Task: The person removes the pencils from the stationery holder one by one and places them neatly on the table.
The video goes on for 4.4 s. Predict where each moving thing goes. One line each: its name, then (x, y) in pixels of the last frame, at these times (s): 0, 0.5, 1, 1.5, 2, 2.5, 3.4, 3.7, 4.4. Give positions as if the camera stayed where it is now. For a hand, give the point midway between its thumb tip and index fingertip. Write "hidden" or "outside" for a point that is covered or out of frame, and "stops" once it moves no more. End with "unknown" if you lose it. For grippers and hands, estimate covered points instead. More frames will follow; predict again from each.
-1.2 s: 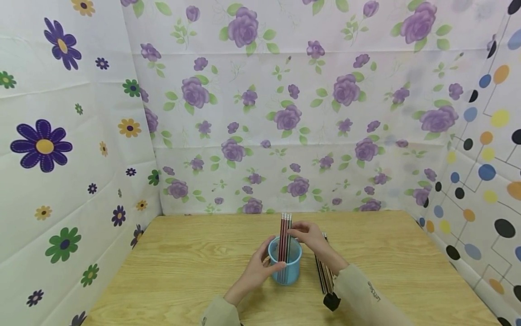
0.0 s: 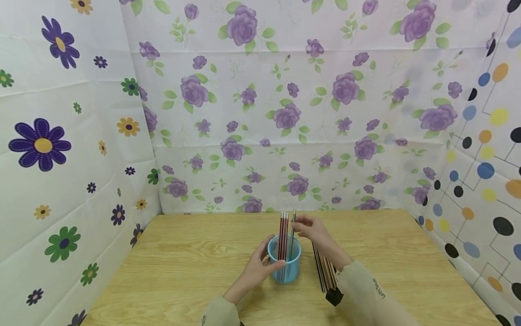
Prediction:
green striped pencil: (292, 241) (294, 237) (297, 233) (303, 228) (307, 226) (313, 230) (320, 239) (322, 244) (327, 249)
right hand: (288, 220) (292, 216) (295, 212) (304, 207) (312, 207) (316, 210) (318, 219) (320, 222) (321, 228)

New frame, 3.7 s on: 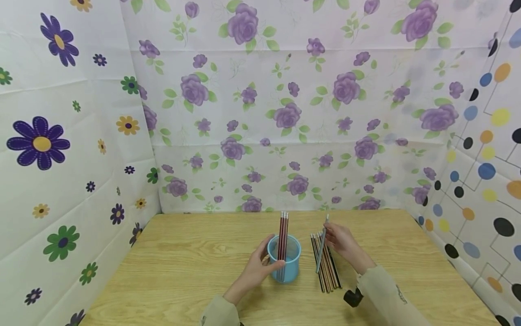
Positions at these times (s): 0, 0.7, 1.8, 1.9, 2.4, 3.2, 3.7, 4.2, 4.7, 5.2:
green striped pencil: (322, 244) (326, 249) (337, 257) (338, 258) (338, 259) (336, 262) (338, 261) (338, 267) stops
right hand: (320, 222) (321, 228) (328, 234) (328, 234) (329, 236) (329, 240) (329, 240) (331, 239) (320, 228) (311, 230)

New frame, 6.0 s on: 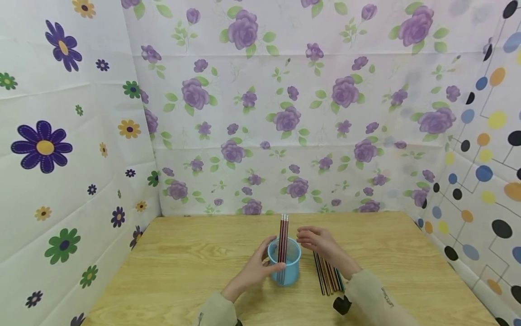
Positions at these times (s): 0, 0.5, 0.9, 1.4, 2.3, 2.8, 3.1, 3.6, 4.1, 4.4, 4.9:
red striped pencil: (286, 247) (286, 247) (286, 247) (287, 248) (293, 243) (295, 239) (297, 237) (302, 235) (305, 233) stops
right hand: (296, 228) (287, 228) (283, 228) (283, 226) (293, 219) (297, 215) (299, 214) (305, 211) (307, 210) stops

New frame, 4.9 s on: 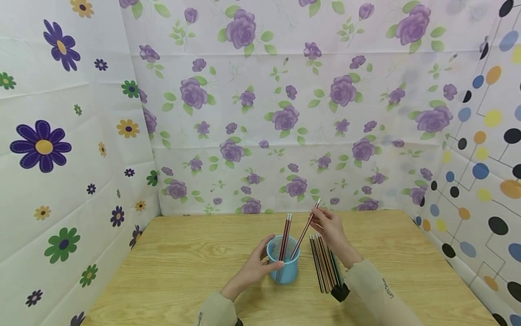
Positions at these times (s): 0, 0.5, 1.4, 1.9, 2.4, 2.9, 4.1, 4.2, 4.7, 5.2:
red striped pencil: (306, 229) (307, 228) (314, 226) (318, 230) (322, 236) (324, 243) (332, 249) (334, 249) (337, 252) (340, 256)
right hand: (308, 207) (311, 207) (317, 205) (320, 208) (321, 214) (322, 218) (325, 225) (325, 225) (327, 228) (327, 231)

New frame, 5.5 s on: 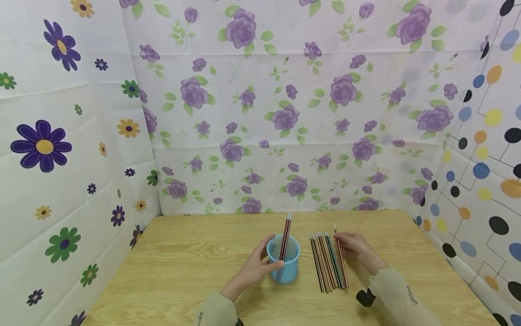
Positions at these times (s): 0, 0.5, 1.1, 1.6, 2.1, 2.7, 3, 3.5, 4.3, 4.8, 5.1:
red striped pencil: (341, 257) (343, 259) (338, 259) (331, 242) stops
right hand: (329, 234) (331, 236) (330, 239) (322, 229) (312, 227) (302, 224) (297, 225) (289, 227) (284, 226) stops

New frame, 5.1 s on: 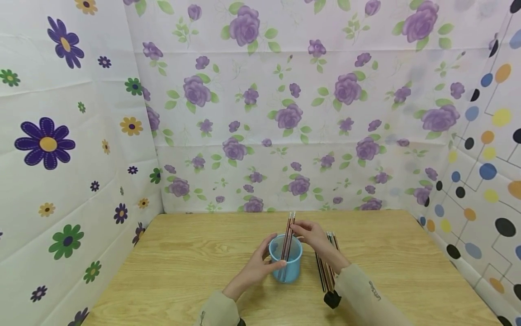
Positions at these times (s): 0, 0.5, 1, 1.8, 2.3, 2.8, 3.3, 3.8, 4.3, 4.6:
red striped pencil: (289, 244) (288, 244) (288, 244) (295, 236) (299, 230) (304, 225) (307, 223) (310, 222) (313, 223) (316, 222)
right hand: (287, 223) (285, 222) (282, 222) (290, 216) (297, 209) (303, 204) (307, 203) (311, 201) (314, 201) (317, 201)

